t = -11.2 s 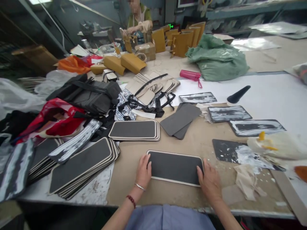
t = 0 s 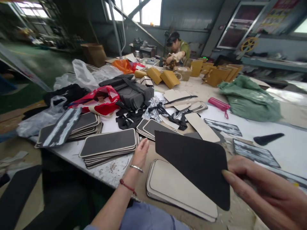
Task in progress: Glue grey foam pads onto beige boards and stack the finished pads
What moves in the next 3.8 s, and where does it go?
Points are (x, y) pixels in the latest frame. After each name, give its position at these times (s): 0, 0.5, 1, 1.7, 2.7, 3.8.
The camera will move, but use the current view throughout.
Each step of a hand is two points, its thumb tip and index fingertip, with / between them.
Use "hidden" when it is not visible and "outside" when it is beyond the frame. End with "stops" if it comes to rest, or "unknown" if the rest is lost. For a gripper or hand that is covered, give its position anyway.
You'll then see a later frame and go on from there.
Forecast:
grey foam pad: (193, 164) (226, 197) (244, 203) (182, 187) (182, 185) (185, 186)
left hand: (151, 141)/(149, 139) (185, 151)/(184, 155) (189, 160)/(186, 161) (160, 169)/(156, 172) (159, 169)/(155, 173) (153, 170)/(153, 169)

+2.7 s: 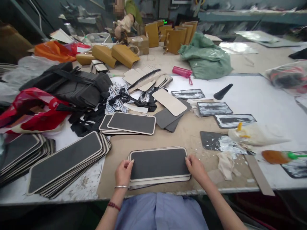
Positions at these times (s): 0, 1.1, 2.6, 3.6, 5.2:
left hand: (133, 160)/(132, 165) (128, 164)/(129, 163) stops
right hand: (187, 158)/(188, 163) (190, 159)/(187, 158) (180, 159)/(181, 163) (181, 158)/(182, 164) (182, 161)/(182, 162)

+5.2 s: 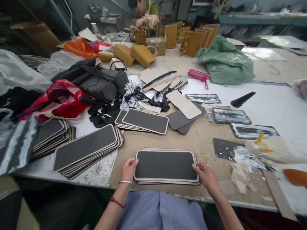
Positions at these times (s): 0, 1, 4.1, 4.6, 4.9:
grey foam pad: (166, 165) (154, 139) (141, 120) stops
beige board: (166, 165) (153, 139) (141, 121) stops
grey foam pad: (231, 116) (231, 116) (263, 93) (250, 130) (204, 143)
left hand: (139, 160)/(137, 160) (122, 130)/(122, 132) unknown
right hand: (193, 165)/(192, 167) (174, 132)/(174, 135) (274, 100)/(280, 108) unknown

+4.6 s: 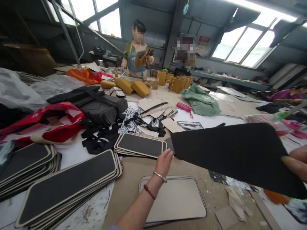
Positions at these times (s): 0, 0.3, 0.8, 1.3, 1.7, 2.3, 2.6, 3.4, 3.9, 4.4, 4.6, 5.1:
grey foam pad: (235, 152) (214, 163) (172, 198) (169, 200) (170, 200) (168, 199) (170, 199) (169, 198) (165, 200) stops
left hand: (174, 152)/(173, 152) (157, 161)/(158, 162) (145, 204)/(145, 202) (146, 205)/(142, 199) (143, 204)/(140, 200) (143, 204)/(139, 201) (142, 204)/(138, 202) (140, 206)/(140, 200) (148, 201)/(143, 202) (148, 199)/(148, 200) (148, 199)/(147, 201) (150, 200)/(146, 200)

